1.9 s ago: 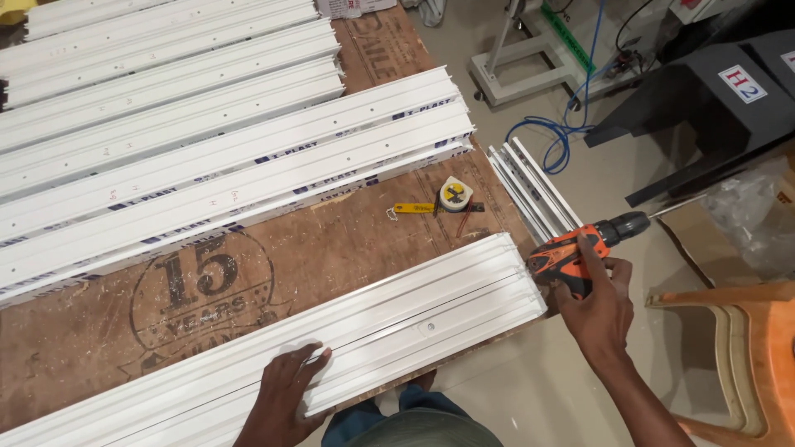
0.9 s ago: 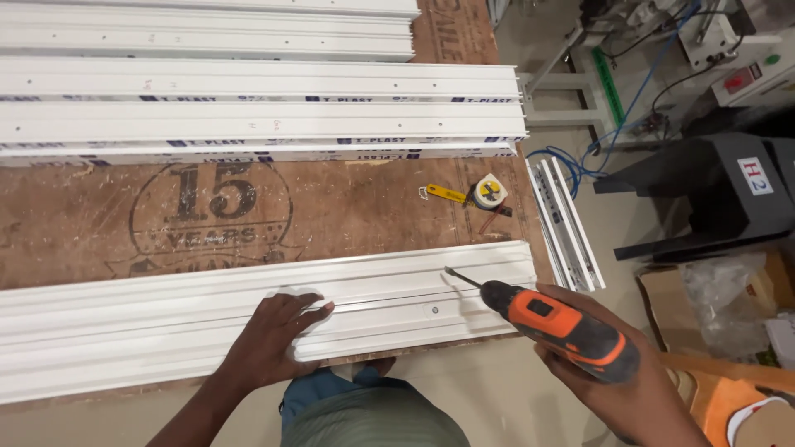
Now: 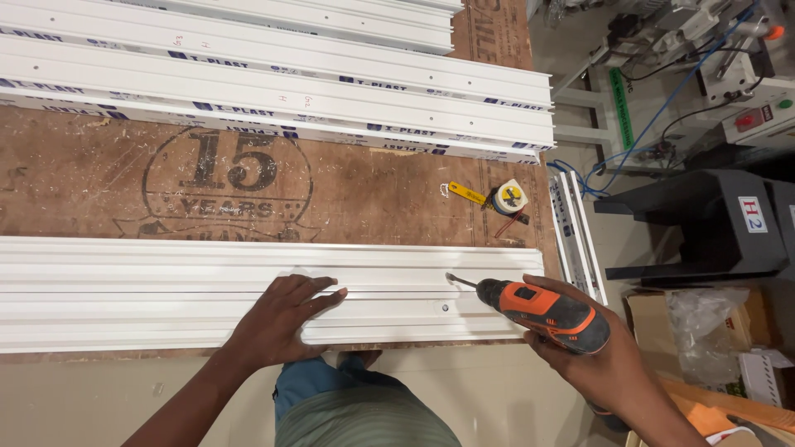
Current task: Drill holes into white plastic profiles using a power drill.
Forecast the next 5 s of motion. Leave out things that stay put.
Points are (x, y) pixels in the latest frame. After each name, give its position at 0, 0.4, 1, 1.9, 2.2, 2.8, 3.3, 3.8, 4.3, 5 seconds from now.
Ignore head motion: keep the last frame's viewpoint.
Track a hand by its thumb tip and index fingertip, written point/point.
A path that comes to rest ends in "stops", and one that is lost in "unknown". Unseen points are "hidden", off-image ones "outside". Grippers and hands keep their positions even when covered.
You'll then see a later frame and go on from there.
orange and black cordless drill: (547, 312) (547, 310) (527, 279) (530, 270) (528, 270) (518, 271) (545, 273) (453, 305) outside outside
long white plastic profile: (242, 320) (245, 320) (133, 320) stops
left hand: (325, 349)/(343, 290) (328, 351)/(344, 291) (565, 306)/(542, 253) (562, 284)/(554, 254) (564, 281)/(552, 253) (550, 283)/(544, 253) (579, 293)/(567, 272) (327, 307)/(365, 240) outside outside
right hand: (525, 339)/(526, 278) (525, 339)/(524, 277) (516, 315)/(509, 281) (527, 307)/(519, 280) (529, 304)/(516, 278) (513, 297)/(502, 262) (519, 318)/(525, 288) (438, 340)/(437, 264) (52, 328)/(68, 263) outside

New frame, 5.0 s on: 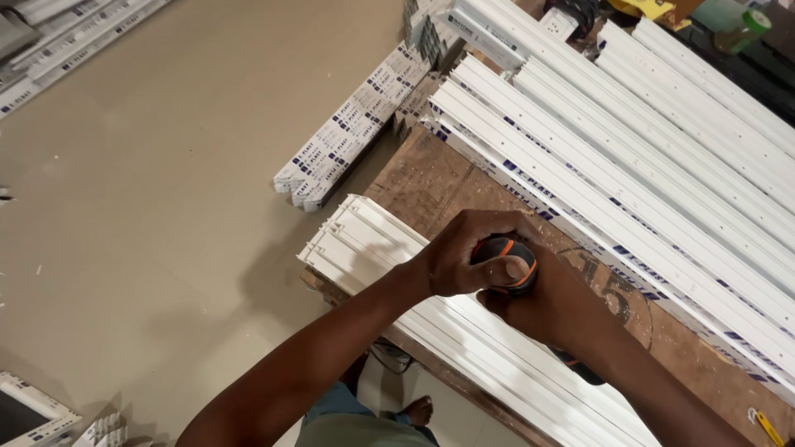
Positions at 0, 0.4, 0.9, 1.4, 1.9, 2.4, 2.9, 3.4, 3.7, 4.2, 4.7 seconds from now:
orange and black cordless drill: (504, 261) (497, 257) (490, 250) (491, 239) (486, 238) (489, 233) (487, 231) (486, 235) (488, 235) (505, 240) (670, 353)
long white plastic profile: (509, 379) (509, 379) (509, 379) (509, 379) (509, 379) (509, 379) (509, 379) (509, 379) (509, 379) (509, 379) (539, 386)
left hand: (519, 274)/(529, 249) (508, 265)/(522, 246) (500, 256)/(516, 241) (499, 249)/(513, 236) (493, 247)/(509, 237) (493, 243)/(507, 234) (489, 240)/(502, 233) (489, 244)/(502, 233) (488, 243)/(502, 236) (434, 205)/(460, 191) (432, 264)/(417, 254)
right hand: (477, 297)/(489, 261) (472, 291)/(486, 261) (464, 286)/(478, 251) (466, 280)/(477, 250) (466, 284)/(479, 252) (469, 285)/(476, 258) (470, 285)/(473, 257) (468, 284)/(471, 250) (464, 281)/(471, 258) (476, 279)/(480, 231) (607, 372)/(625, 324)

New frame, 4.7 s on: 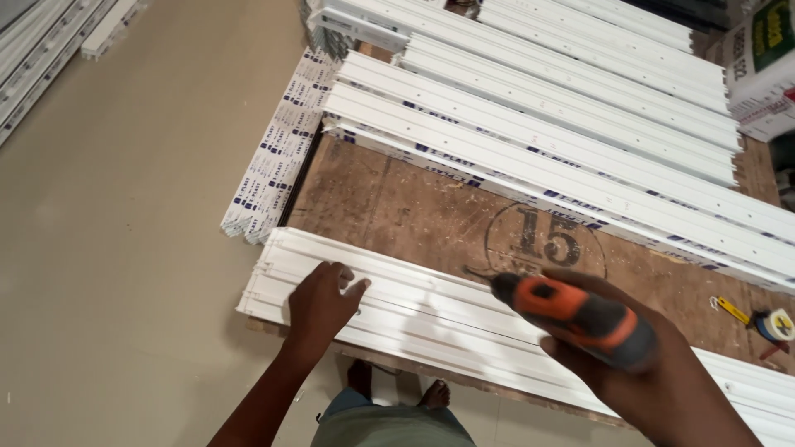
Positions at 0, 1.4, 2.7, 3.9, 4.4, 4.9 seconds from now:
orange and black cordless drill: (578, 315) outside (764, 242) outside stops
long white plastic profile: (503, 363) (466, 378) (519, 384) (490, 359) (538, 311) (564, 326)
long white plastic profile: (503, 319) (503, 319) (503, 319) (503, 319) (503, 319) (525, 344)
left hand: (364, 284)/(346, 280) (412, 377)/(408, 359) (527, 375)/(484, 388) (506, 366)/(512, 344) (543, 328)/(531, 318) (587, 346)/(570, 371)
right hand: (540, 343)/(546, 285) outside (746, 276)/(777, 241) unknown

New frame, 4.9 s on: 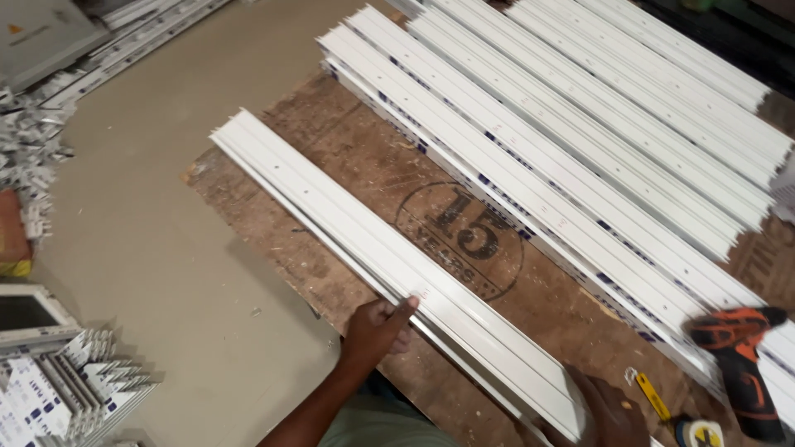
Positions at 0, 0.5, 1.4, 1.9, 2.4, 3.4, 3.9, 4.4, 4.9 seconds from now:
long white plastic profile: (416, 286) (433, 319) (440, 320) (436, 319) (426, 320) (422, 307) (422, 290) (469, 247) (474, 242)
tape measure with yellow strap: (702, 436) (702, 436) (676, 431) (672, 432) (662, 314) (664, 298) (654, 290) stops
left hand: (412, 299)/(400, 325) (437, 322)/(428, 311) (450, 381)/(474, 310) (444, 380)/(473, 307) (444, 364)/(460, 316) unknown

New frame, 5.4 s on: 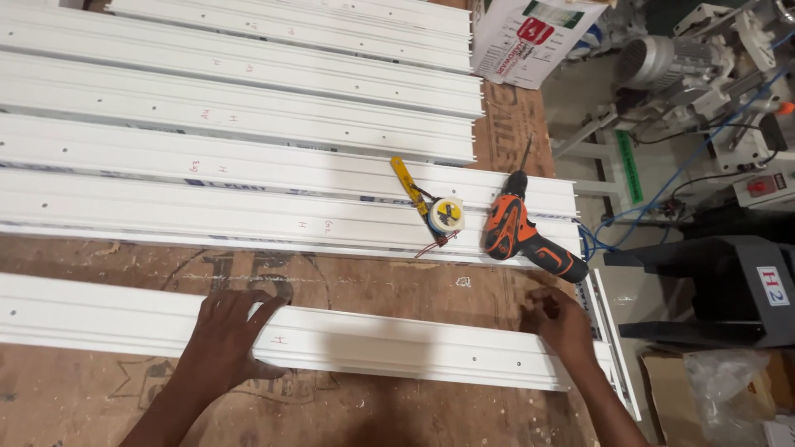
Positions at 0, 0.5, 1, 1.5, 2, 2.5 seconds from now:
long white plastic profile: (261, 333) (263, 336) (261, 297) (256, 280) (240, 282) (258, 284)
left hand: (280, 378)/(287, 290) (283, 379)/(288, 299) (268, 340)/(266, 277) (281, 319)/(269, 263) (276, 321)/(266, 263) (316, 350)/(299, 279)
right hand: (535, 309)/(531, 295) (498, 290)/(498, 287) (493, 321)/(498, 318) (463, 224)/(468, 219) (483, 231)/(490, 220) outside

